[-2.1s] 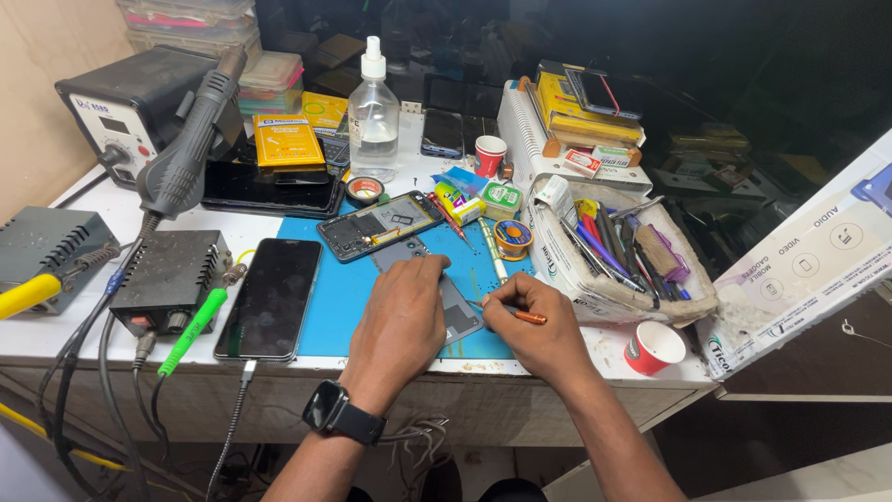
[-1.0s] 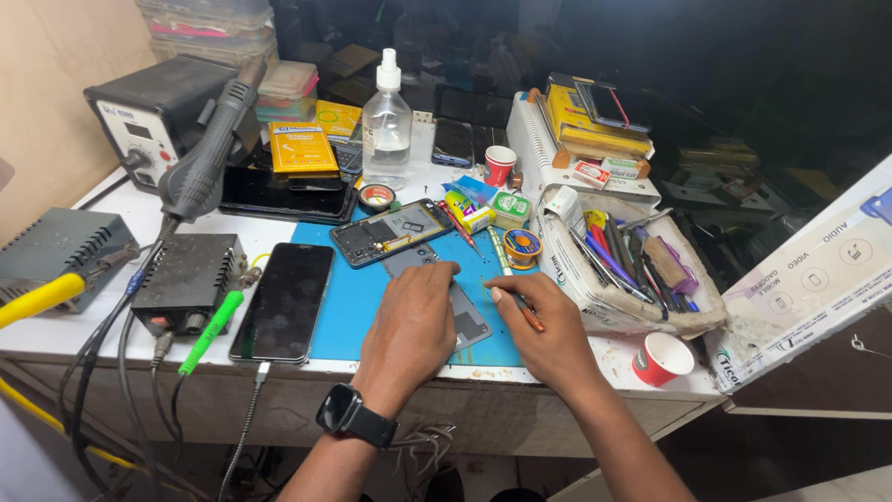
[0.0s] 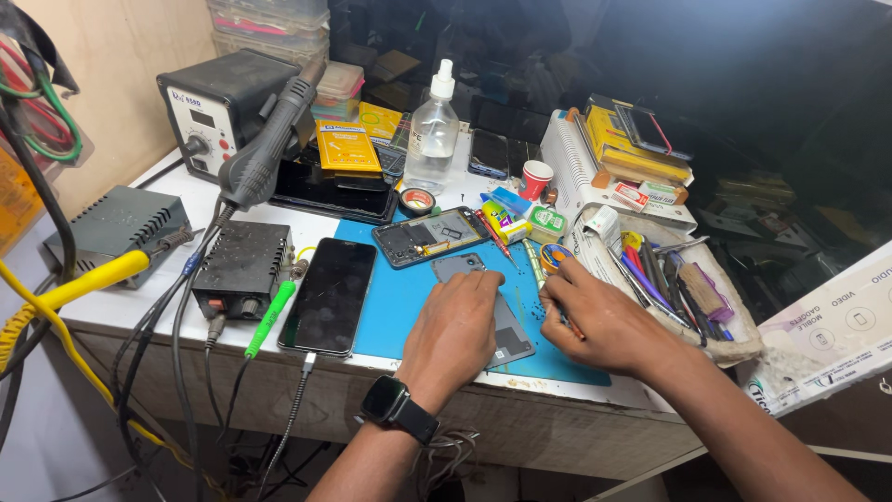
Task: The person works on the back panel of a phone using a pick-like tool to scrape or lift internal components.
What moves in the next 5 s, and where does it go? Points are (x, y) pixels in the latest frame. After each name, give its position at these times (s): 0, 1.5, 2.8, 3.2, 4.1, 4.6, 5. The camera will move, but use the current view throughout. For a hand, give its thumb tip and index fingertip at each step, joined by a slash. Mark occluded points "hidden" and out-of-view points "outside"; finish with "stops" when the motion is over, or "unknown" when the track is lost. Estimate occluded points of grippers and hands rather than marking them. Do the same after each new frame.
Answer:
left hand: (484, 310)/(498, 280) (499, 280)/(475, 290) (498, 308)/(495, 295) stops
right hand: (551, 321)/(552, 309) (542, 325)/(540, 329) (540, 323)/(539, 327) stops

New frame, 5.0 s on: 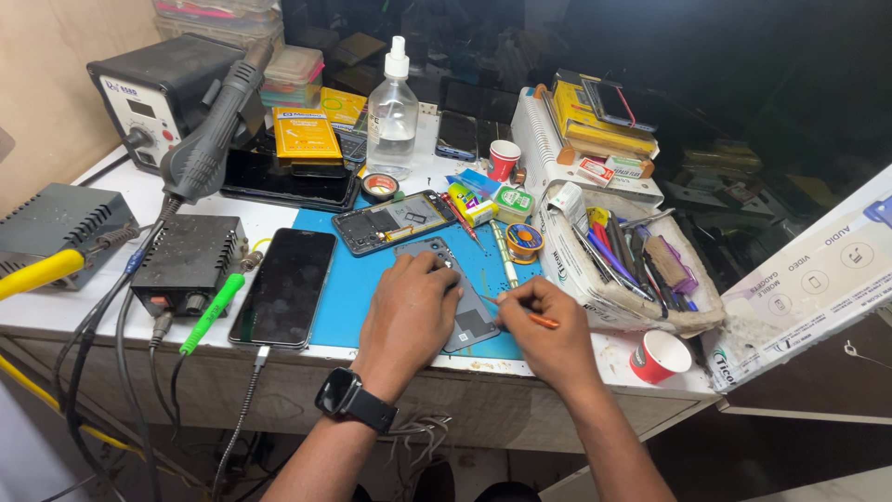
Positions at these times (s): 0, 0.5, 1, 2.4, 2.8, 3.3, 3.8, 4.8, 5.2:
orange-handled craft knife: (534, 317) (528, 318) (532, 305) (523, 298) (529, 308) (523, 307) (521, 308) (528, 304) (504, 300)
right hand: (506, 299)/(504, 306) (501, 300)/(501, 307) (502, 289)/(501, 285) (495, 294)/(496, 288) (501, 299)/(501, 303) (496, 298)/(497, 303) (494, 297)/(496, 302) (497, 290)/(497, 292) (479, 294)/(479, 287)

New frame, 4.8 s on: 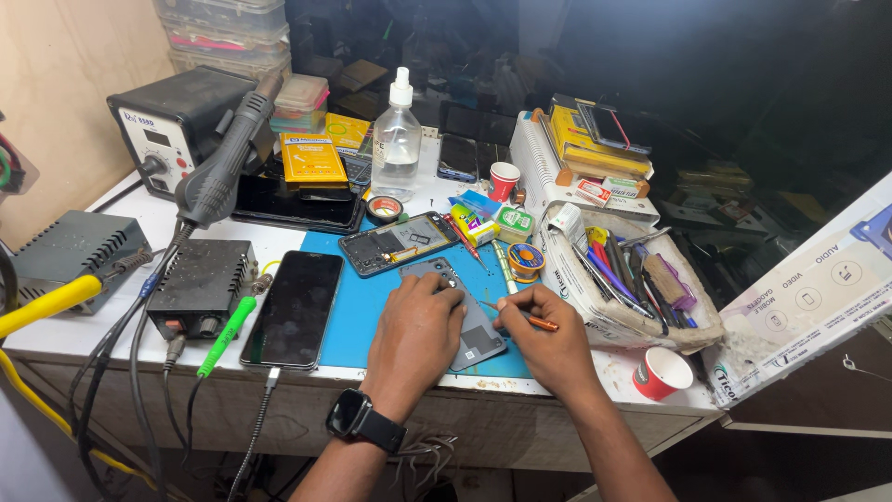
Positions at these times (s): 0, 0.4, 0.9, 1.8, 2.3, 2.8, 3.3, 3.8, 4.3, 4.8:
orange-handled craft knife: (531, 319) (507, 315) (506, 316) (503, 317) (507, 318) (510, 319) (513, 308) (512, 311) (528, 312) (529, 304)
grey phone back panel: (470, 317) (467, 319) (461, 321) (463, 317) (468, 315) (469, 317) (471, 317) (473, 326) (466, 325) (460, 349)
left hand: (462, 309)/(462, 298) (459, 310)/(459, 300) (458, 309)/(457, 302) (459, 309)/(460, 299) (461, 310)/(459, 302) (460, 309)/(458, 303) (461, 309)/(460, 305) (465, 314)/(458, 315) (478, 326)/(444, 278) (465, 313)/(462, 304)
right hand: (501, 306)/(501, 308) (483, 310)/(483, 303) (483, 307)/(486, 294) (481, 313)/(484, 304) (511, 295)/(526, 287) (485, 315)/(485, 305) (481, 292)/(490, 292) (488, 303)/(493, 292) (501, 299)/(502, 296) (495, 290)/(493, 287)

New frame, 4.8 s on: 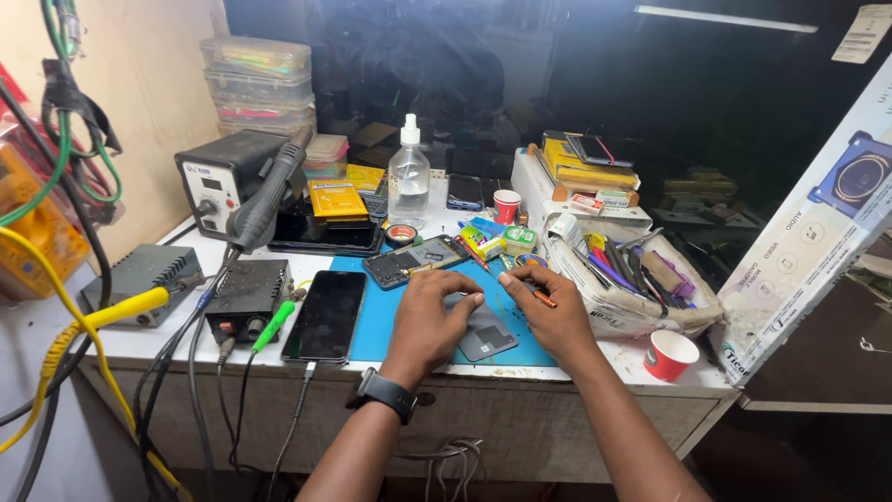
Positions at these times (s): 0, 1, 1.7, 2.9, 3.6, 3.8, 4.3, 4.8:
left hand: (478, 299)/(475, 293) (416, 249)/(430, 271) (440, 278)/(429, 293) (486, 314)/(467, 294) (486, 311)/(467, 291) (486, 312)/(467, 290) (485, 312)/(466, 292) (488, 298)/(487, 282)
right hand: (504, 281)/(503, 282) (510, 284)/(519, 298) (515, 285)/(516, 281) (502, 297)/(505, 303) (502, 294)/(506, 301) (502, 293)/(506, 301) (502, 293)/(506, 299) (520, 284)/(521, 293)

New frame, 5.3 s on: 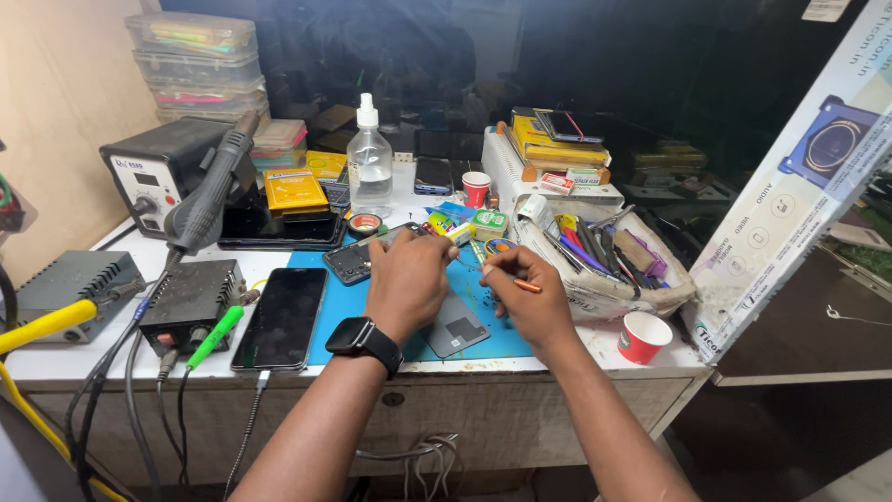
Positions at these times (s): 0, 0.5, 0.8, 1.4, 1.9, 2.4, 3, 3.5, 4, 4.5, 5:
orange-handled craft knife: (517, 283) (501, 290) (499, 289) (501, 291) (475, 294) (487, 296) (501, 299) (508, 301) stops
left hand: (450, 254)/(449, 258) (440, 287)/(434, 280) (440, 286)/(434, 276) (435, 287)/(434, 272) (432, 290)/(432, 280) (431, 287)/(435, 275) (438, 288)/(438, 274) (439, 285)/(439, 269) stops
right hand: (489, 272)/(488, 273) (477, 288)/(480, 292) (475, 285)/(477, 291) (477, 284)/(479, 287) (460, 299)/(463, 293) (468, 283)/(477, 276) (472, 294)/(475, 289) (478, 296)/(482, 301) stops

